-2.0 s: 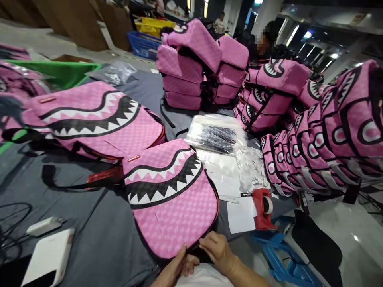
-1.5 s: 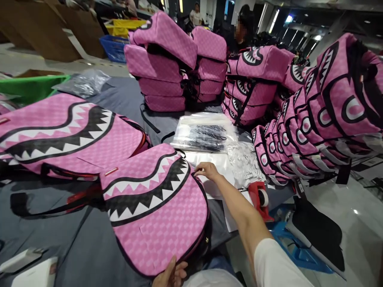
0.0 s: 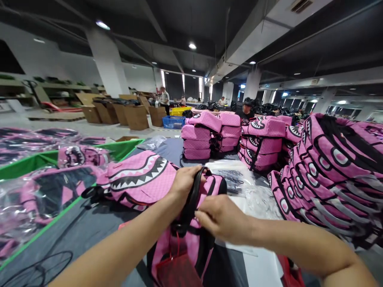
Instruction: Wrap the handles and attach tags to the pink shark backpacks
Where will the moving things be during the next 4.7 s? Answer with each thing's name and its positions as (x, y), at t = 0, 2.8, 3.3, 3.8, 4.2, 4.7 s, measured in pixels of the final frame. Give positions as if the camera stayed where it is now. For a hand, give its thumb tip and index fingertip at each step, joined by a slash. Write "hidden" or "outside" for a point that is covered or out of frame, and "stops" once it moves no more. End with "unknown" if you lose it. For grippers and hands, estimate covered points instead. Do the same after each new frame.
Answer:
pink shark backpack: (189, 231) (179, 219) stops
white translucent wrapping sheet: (256, 269) (255, 265) (243, 267) (180, 220) (174, 208) (174, 206)
left hand: (203, 164)/(203, 175) (254, 270)/(245, 260) (243, 274)/outside (155, 212)/(150, 220) (143, 187)/(146, 200) (142, 196)/(147, 190)
right hand: (200, 212)/(209, 224) (255, 243)/(257, 255) outside/(241, 253) (215, 190)/(214, 195) (196, 171)/(198, 171) (193, 180)/(184, 187)

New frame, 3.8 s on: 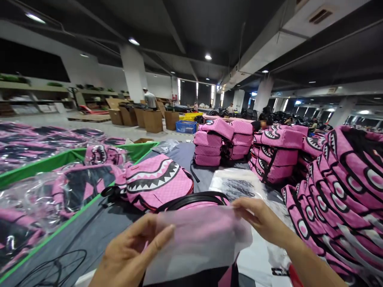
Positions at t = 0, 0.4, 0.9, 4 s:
white translucent wrapping sheet: (197, 239) (189, 222) (188, 218) (202, 262)
left hand: (175, 229)/(168, 235) (162, 197)/(162, 209) (160, 206)/(163, 198) unknown
right hand: (234, 207)/(231, 212) (213, 183)/(214, 183) (209, 192)/(200, 199) (229, 250)/(232, 236)

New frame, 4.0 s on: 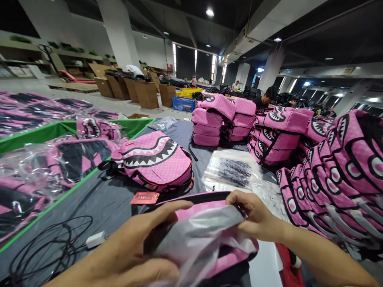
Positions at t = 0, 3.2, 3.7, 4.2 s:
white translucent wrapping sheet: (200, 239) (234, 283) (227, 279) (202, 264)
right hand: (229, 230)/(232, 217) outside/(228, 262) (189, 251)/(205, 250) (210, 251)/(218, 246)

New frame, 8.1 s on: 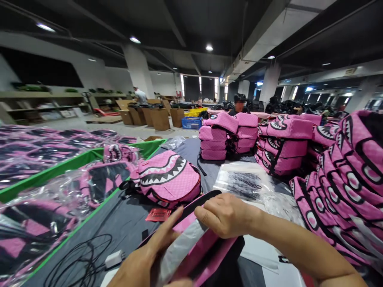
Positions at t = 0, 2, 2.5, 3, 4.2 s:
pink shark backpack: (196, 249) hidden (217, 251) (213, 250) (201, 268)
white translucent wrapping sheet: (181, 249) hidden (203, 216) (207, 223) (205, 223)
piece of clear tape: hidden outside (293, 273) (225, 188) hidden
right hand: (201, 216)/(198, 217) outside (269, 219)/(266, 229) (220, 190)/(226, 199) (222, 200)/(229, 212)

